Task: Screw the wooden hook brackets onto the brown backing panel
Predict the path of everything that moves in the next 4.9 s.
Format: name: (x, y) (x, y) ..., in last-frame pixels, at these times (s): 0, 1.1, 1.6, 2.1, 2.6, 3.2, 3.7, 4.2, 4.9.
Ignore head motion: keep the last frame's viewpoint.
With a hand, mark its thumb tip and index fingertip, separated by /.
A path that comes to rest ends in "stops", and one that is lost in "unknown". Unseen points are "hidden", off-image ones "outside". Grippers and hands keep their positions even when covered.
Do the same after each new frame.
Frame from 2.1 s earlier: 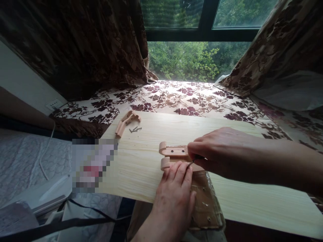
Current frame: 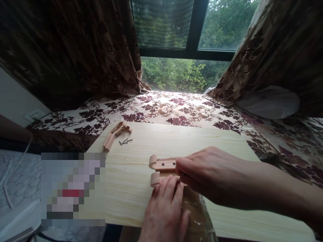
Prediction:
left hand: (180, 208)/(184, 184) (179, 210)/(183, 183) (180, 210)/(183, 184) (180, 210)/(184, 183) (181, 210)/(184, 184) (181, 210)/(184, 182) (181, 211)/(184, 183) (186, 223)/(192, 198) (181, 226)/(190, 205)
right hand: (189, 182)/(190, 184) (190, 171)/(196, 175) (188, 170)/(193, 173) (188, 175)/(195, 176) (191, 178)/(195, 177) (192, 174)/(197, 177) (192, 172)/(199, 177) (186, 173)/(196, 173) (187, 176)/(196, 177)

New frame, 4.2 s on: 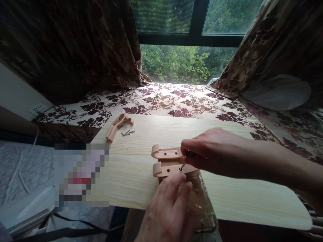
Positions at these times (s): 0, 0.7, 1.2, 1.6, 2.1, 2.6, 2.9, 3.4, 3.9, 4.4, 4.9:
black-handled screwdriver: (188, 156) (188, 159) (185, 162) (185, 157) (185, 159) (185, 160) (182, 163) (188, 164) stops
left hand: (187, 205)/(193, 184) (183, 208)/(191, 190) (181, 197)/(184, 173) (180, 197)/(184, 172) (182, 197)/(184, 173) stops
right hand: (188, 160)/(198, 160) (189, 163)/(198, 164) (184, 165)/(191, 167) (186, 160)/(191, 161) (188, 162)/(192, 165) (190, 162)/(190, 166) (185, 167)/(185, 170) (194, 166)/(195, 171) (195, 165)/(199, 171) (193, 164)/(200, 169) (191, 164)/(199, 169)

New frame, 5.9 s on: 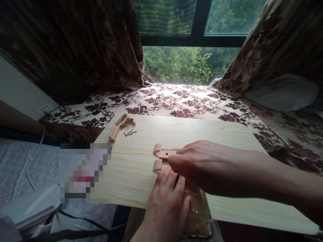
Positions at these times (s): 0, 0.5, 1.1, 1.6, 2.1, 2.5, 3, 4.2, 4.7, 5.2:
black-handled screwdriver: (188, 159) (187, 158) (189, 164) (190, 161) (189, 159) (189, 160) (187, 160) (200, 163) (195, 161) (190, 159)
right hand: (184, 171)/(185, 178) (189, 161)/(190, 164) (192, 166)/(194, 173) (197, 162)/(197, 166) (196, 159)/(201, 163) (197, 159)/(197, 165) (194, 160)/(197, 165) (203, 160)/(204, 159) (195, 160)/(196, 161) (186, 166)/(188, 164)

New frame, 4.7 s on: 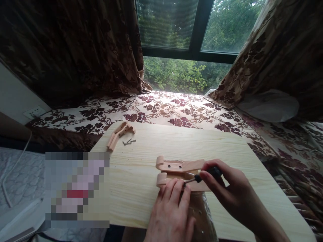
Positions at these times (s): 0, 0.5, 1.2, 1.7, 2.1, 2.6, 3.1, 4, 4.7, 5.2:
black-handled screwdriver: (202, 176) (197, 174) (197, 173) (197, 174) (198, 176) (197, 176) (192, 168) (191, 169) (193, 171) (192, 173)
right hand: (202, 175)/(203, 176) (193, 182)/(195, 180) (195, 180)/(196, 178) (193, 180)/(195, 178) (197, 182)/(197, 180) (195, 182)/(197, 180) (186, 170)/(192, 170) (189, 172)/(192, 171) (190, 176)/(195, 179) (192, 171)/(197, 175)

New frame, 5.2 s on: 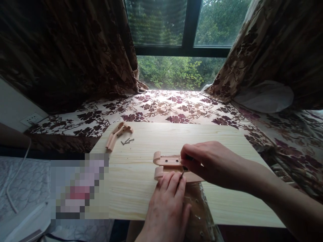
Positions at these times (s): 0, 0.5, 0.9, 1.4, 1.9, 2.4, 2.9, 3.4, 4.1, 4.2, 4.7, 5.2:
right hand: (186, 163)/(191, 167) (188, 167)/(190, 168) (188, 166)/(188, 166) (190, 168)/(192, 169) (192, 166)/(193, 169) (189, 167)/(192, 170) (188, 166)/(193, 167) (191, 168)/(193, 169) (191, 165)/(196, 170) (190, 164)/(194, 167) (191, 168)/(196, 170) (190, 168)/(194, 170)

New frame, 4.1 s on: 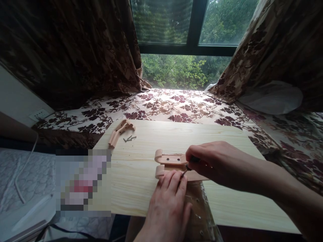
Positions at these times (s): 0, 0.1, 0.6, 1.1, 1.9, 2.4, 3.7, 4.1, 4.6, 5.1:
right hand: (192, 164)/(198, 168) (191, 163)/(195, 166) (192, 166)/(197, 169) (192, 166)/(195, 169) (189, 163)/(193, 164) (188, 164)/(194, 166) (189, 167)/(193, 172) (189, 170)/(191, 172) (190, 167)/(194, 170) (189, 167)/(194, 169)

